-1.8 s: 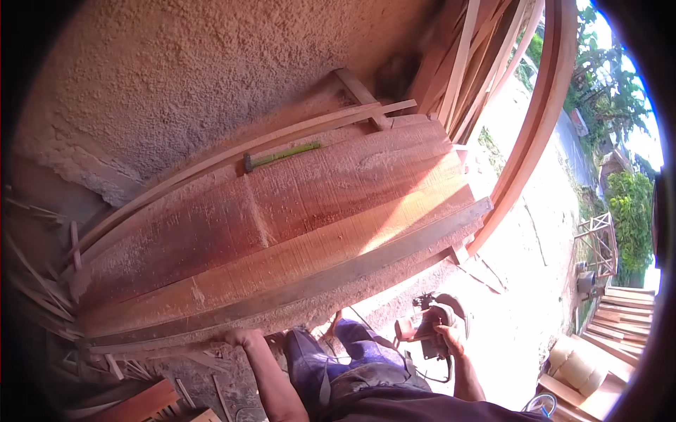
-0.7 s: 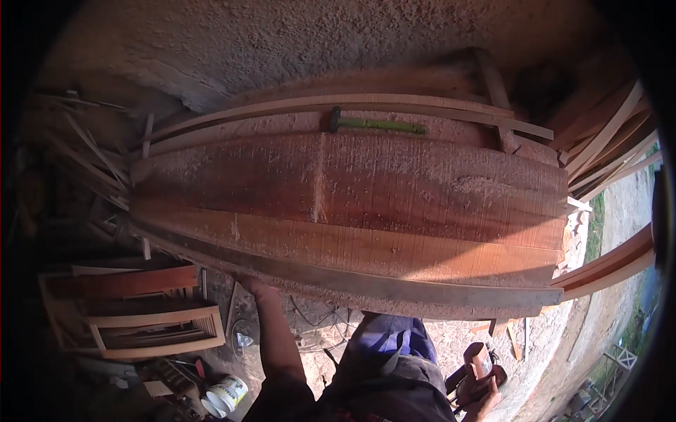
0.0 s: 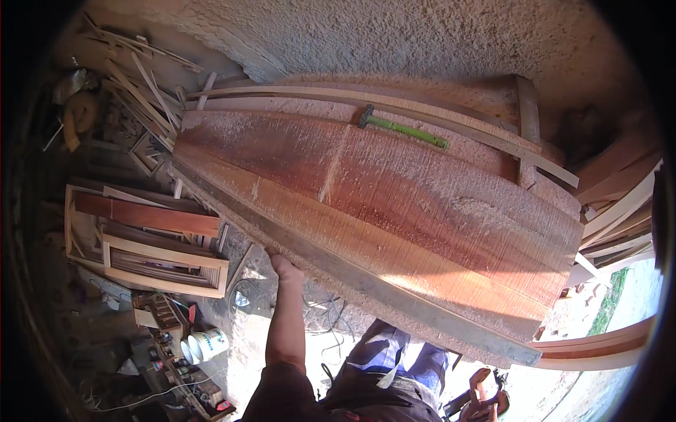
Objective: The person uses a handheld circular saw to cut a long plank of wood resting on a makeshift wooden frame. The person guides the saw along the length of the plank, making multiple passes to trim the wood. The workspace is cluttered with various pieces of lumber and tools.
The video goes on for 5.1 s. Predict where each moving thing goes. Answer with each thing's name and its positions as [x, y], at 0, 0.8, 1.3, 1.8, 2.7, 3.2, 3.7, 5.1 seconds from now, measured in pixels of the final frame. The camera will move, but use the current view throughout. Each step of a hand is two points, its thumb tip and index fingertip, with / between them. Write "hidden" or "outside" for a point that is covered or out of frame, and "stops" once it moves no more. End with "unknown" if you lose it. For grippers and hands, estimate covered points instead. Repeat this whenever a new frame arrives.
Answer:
red and gray circular saw: [478, 397] outside [553, 415] [584, 382] [563, 349] [558, 348] [559, 347] [546, 338]
left hand: [263, 243]/[280, 227] [374, 309]/[368, 300] [432, 322]/[433, 315] [503, 415]/[517, 399] [417, 325]/[395, 313] [431, 316]/[401, 314] [432, 315]/[404, 314] [446, 322]/[426, 307]
right hand: [494, 386]/[488, 386] outside outside [579, 415]/[586, 396] [568, 378]/[569, 355] [566, 379]/[564, 355] [567, 377]/[564, 357] [555, 373]/[552, 352]

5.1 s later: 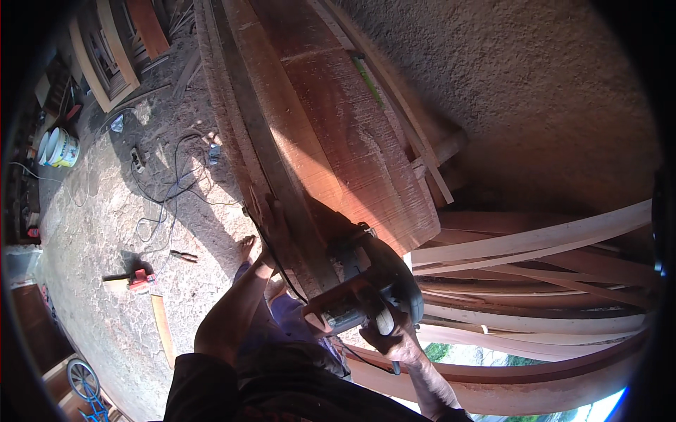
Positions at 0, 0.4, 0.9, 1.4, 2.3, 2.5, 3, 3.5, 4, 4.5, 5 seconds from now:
red and gray circular saw: [365, 285] [356, 268] [349, 256] [342, 243] [328, 213] [322, 206] [318, 190] [312, 176] [305, 166] [304, 155] [296, 134]
left hand: [284, 211]/[276, 190] [289, 215]/[283, 192] [279, 214]/[274, 190] [263, 217]/[250, 187] [273, 230]/[254, 190] [270, 231]/[253, 191] [275, 237]/[254, 191] [273, 239]/[261, 200] [242, 239]/[251, 228] [226, 111]/[223, 101] [222, 110]/[229, 110]
right hand: [362, 333]/[367, 304] [354, 312]/[357, 283] [348, 300]/[350, 268] [341, 288]/[343, 257] [326, 255]/[331, 236] [322, 249]/[328, 228] [314, 230]/[320, 210] [307, 213]/[314, 194] [300, 206]/[308, 181] [294, 194]/[304, 161] [285, 172]/[294, 140]

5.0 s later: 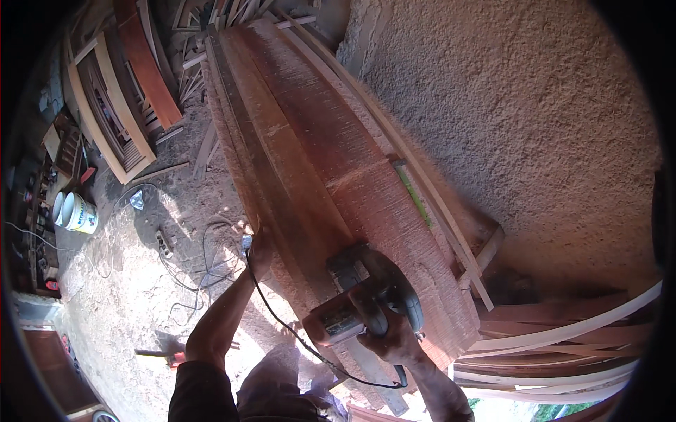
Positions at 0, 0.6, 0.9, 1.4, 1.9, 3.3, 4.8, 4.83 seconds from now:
red and gray circular saw: [365, 296] [356, 277] [349, 267] [339, 251] [333, 235] [305, 189] [280, 160] [279, 158]
left hand: [264, 230]/[269, 226] [269, 231]/[270, 218] [269, 233]/[268, 220] [275, 240]/[273, 223] [285, 250]/[283, 230] [283, 251]/[285, 237] [219, 150]/[220, 145] [222, 146]/[224, 142]
right hand: [361, 337]/[364, 303] [351, 316]/[354, 286] [344, 306]/[347, 271] [334, 288]/[338, 257] [326, 272]/[331, 244] [300, 220]/[308, 203] [279, 186]/[289, 172] [278, 185]/[287, 171]

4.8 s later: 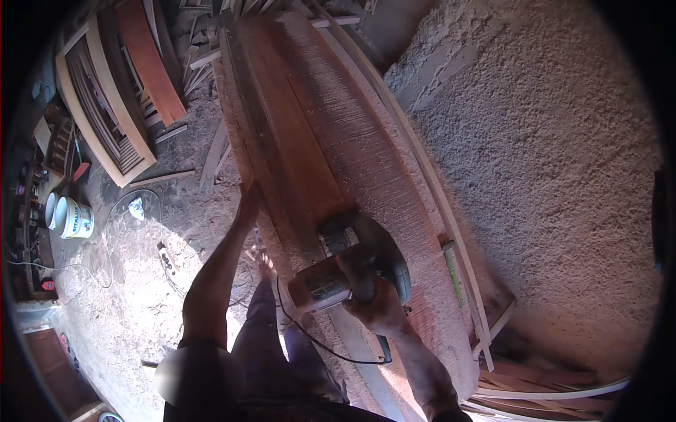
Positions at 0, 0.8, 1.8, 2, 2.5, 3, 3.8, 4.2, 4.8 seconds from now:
red and gray circular saw: [353, 265] [352, 234] [334, 189] [330, 179] [324, 162] [316, 144] [302, 120] [302, 111] [297, 95]
left hand: [264, 193]/[264, 183] [277, 194]/[274, 178] [284, 211]/[282, 196] [277, 218]/[282, 199] [286, 221]/[282, 204] [265, 153]/[263, 147] [261, 152]/[260, 148] [268, 145]/[273, 139] [268, 158]/[271, 151]
right hand: [354, 303]/[361, 281] [344, 272]/[353, 251] [328, 221]/[337, 206] [324, 209]/[333, 195] [315, 189]/[327, 176] [306, 169]/[319, 157] [294, 140]/[304, 131] [293, 130]/[304, 122] [288, 112]/[297, 105]

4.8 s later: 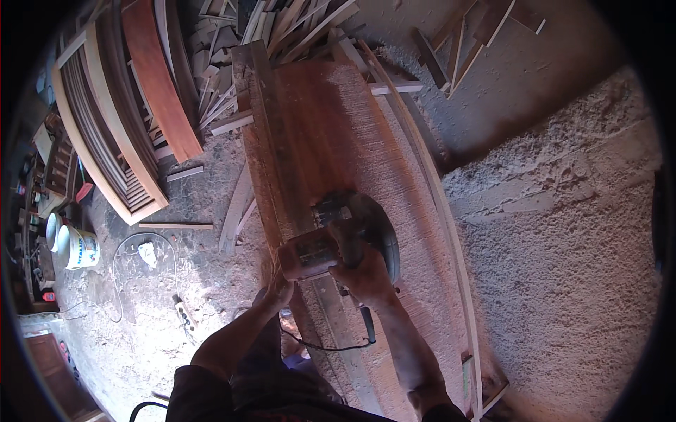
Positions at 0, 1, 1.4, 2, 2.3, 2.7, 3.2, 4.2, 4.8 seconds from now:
red and gray circular saw: [343, 238] [328, 198] [325, 195] [321, 178] [319, 167] [312, 148] [310, 142] [301, 116] [296, 103]
left hand: [293, 272]/[294, 259] [294, 279]/[283, 256] [275, 190]/[271, 176] [286, 198]/[284, 185] [288, 200]/[286, 185] [284, 210]/[281, 194] [280, 169]/[275, 155] [286, 171]/[286, 161] [264, 178]/[267, 173]
right hand: [334, 269]/[342, 249] [317, 226]/[327, 209] [316, 225]/[327, 209] [311, 204]/[322, 190] [308, 193]/[318, 181] [303, 172]/[311, 162] [300, 166]/[310, 158] [291, 137]/[301, 129] [286, 118]/[295, 111]

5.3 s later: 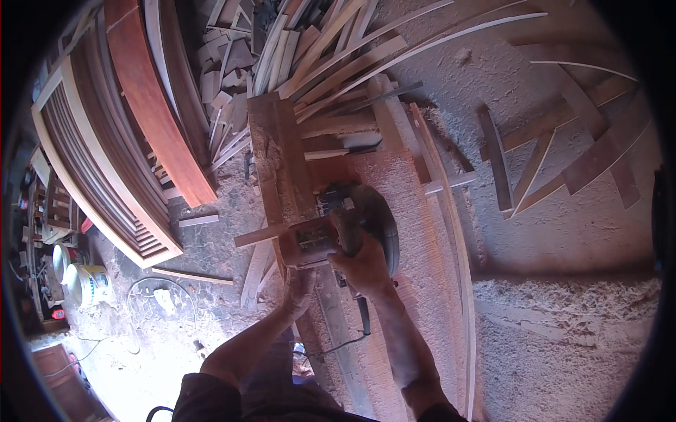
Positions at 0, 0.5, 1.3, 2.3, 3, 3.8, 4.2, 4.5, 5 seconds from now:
red and gray circular saw: [341, 229] [336, 212] [332, 191] [323, 164] [319, 148] [417, 360] outside outside outside
left hand: [311, 271]/[305, 255] [315, 273]/[289, 247] [316, 274]/[289, 248] [317, 278]/[290, 252] [310, 273]/[293, 249] [312, 264]/[298, 242] [275, 255]/[273, 237] [295, 340]/[296, 328] [316, 401]/[311, 399]
right hand: [333, 255]/[338, 234] [325, 234]/[334, 216] [321, 210]/[328, 200] [314, 176]/[319, 171] [312, 159]/[322, 153] [389, 391]/[403, 379] outside outside outside

